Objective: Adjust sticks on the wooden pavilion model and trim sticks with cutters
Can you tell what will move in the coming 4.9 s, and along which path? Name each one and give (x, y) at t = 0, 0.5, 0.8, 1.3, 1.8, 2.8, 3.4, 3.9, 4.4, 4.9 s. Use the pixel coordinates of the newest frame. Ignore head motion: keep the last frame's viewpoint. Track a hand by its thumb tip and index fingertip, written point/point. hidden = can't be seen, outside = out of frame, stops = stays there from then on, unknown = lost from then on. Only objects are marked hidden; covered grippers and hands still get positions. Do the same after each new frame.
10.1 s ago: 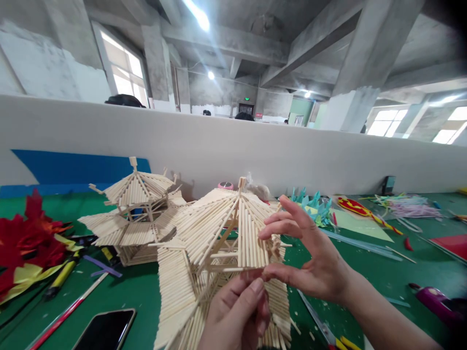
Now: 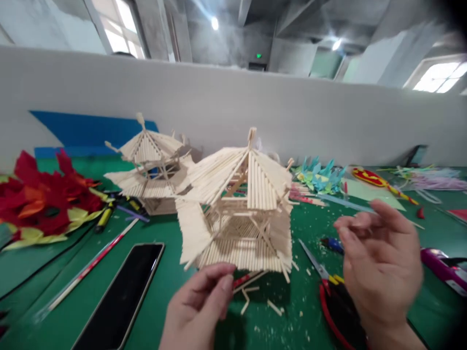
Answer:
short wooden stick: hidden hidden hidden hidden hidden hidden (291, 230) (278, 212) (280, 207) (278, 205)
right hand: (343, 234)/(374, 208) (301, 304)/(299, 288) (305, 309)/(304, 293) (299, 308)/(295, 293) (293, 305)/(287, 291) unknown

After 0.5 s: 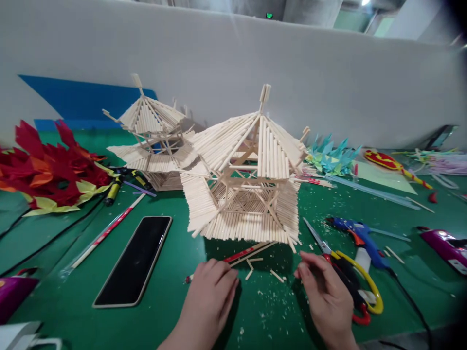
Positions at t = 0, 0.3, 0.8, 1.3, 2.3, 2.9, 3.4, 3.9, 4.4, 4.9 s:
short wooden stick: hidden hidden hidden hidden hidden (305, 197) (289, 181) (292, 176) (290, 173) (290, 170)
left hand: (233, 279)/(239, 279) (247, 271)/(253, 266) (249, 268)/(249, 272) (242, 253)/(248, 258) (307, 257)/(301, 259) (304, 195)/(296, 206) (298, 183)/(294, 190) (295, 176)/(287, 195) (296, 182)/(291, 194) (301, 180)/(292, 183)
right hand: (303, 271)/(302, 258) (306, 276)/(306, 262) (301, 275)/(297, 262) (295, 271)/(290, 260) unknown

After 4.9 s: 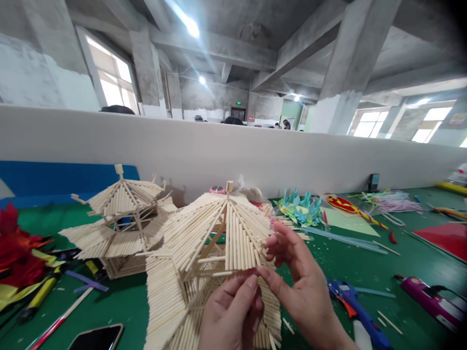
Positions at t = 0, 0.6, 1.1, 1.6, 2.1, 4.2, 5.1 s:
short wooden stick: (259, 261) (260, 262) (260, 259) (259, 259) (258, 259) hidden outside
right hand: (263, 268)/(277, 228) (267, 263)/(273, 228) (264, 257)/(270, 224) (263, 256)/(270, 220) (261, 258)/(267, 218) (297, 288)/(293, 257) outside

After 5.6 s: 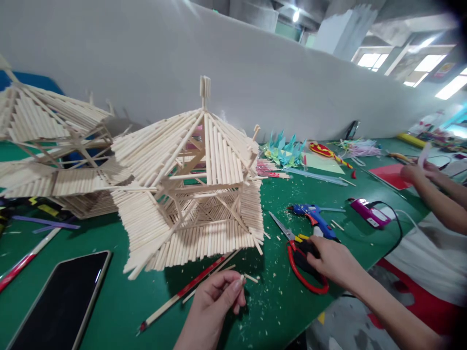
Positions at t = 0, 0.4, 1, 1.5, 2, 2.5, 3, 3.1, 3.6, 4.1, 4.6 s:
red and yellow scissors: (298, 247) (327, 257) (285, 304) (279, 302) (276, 303) (277, 308) (276, 300) (275, 301) (271, 300) stops
short wooden stick: (242, 279) (241, 281) (240, 284) (241, 288) (237, 287) (237, 288) (236, 283) (235, 285) hidden hidden hidden
left hand: (245, 278)/(245, 286) (244, 280)/(244, 290) (242, 287)/(244, 286) (244, 293)/(246, 292) (240, 291)/(242, 289) (240, 292)/(246, 295) (235, 285)/(240, 287) (236, 288)/(240, 285) stops
right hand: (313, 252)/(310, 253) (348, 267)/(336, 258) outside/(294, 294) outside/(282, 287) outside/(275, 289) outside/(281, 312) (287, 337)/(281, 303) (289, 343)/(280, 306) (284, 346)/(279, 305) (284, 347)/(275, 301) (283, 340)/(278, 308)

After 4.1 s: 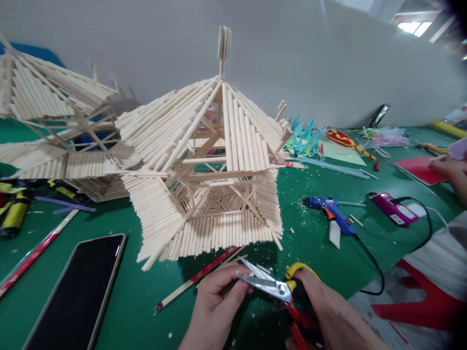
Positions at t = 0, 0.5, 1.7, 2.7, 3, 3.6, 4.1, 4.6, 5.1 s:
red and yellow scissors: (285, 292) (285, 294) (287, 299) (293, 293) (287, 299) (276, 294) (277, 295) (277, 298) (281, 307)
left hand: (249, 281)/(256, 279) (249, 281)/(255, 283) (249, 284)/(260, 293) (255, 284)/(260, 287) (249, 287)/(252, 283) (241, 284)/(241, 278) (241, 282)/(245, 280) (240, 286)/(248, 287) (245, 297)/(254, 308)
right hand: (299, 339)/(290, 294) (298, 332)/(293, 300) (291, 328)/(291, 306) (296, 330)/(299, 313) (301, 336)/(295, 305) (294, 329)/(286, 304) (287, 338)/(284, 302) (288, 324)/(281, 297) (294, 346)/(285, 306)

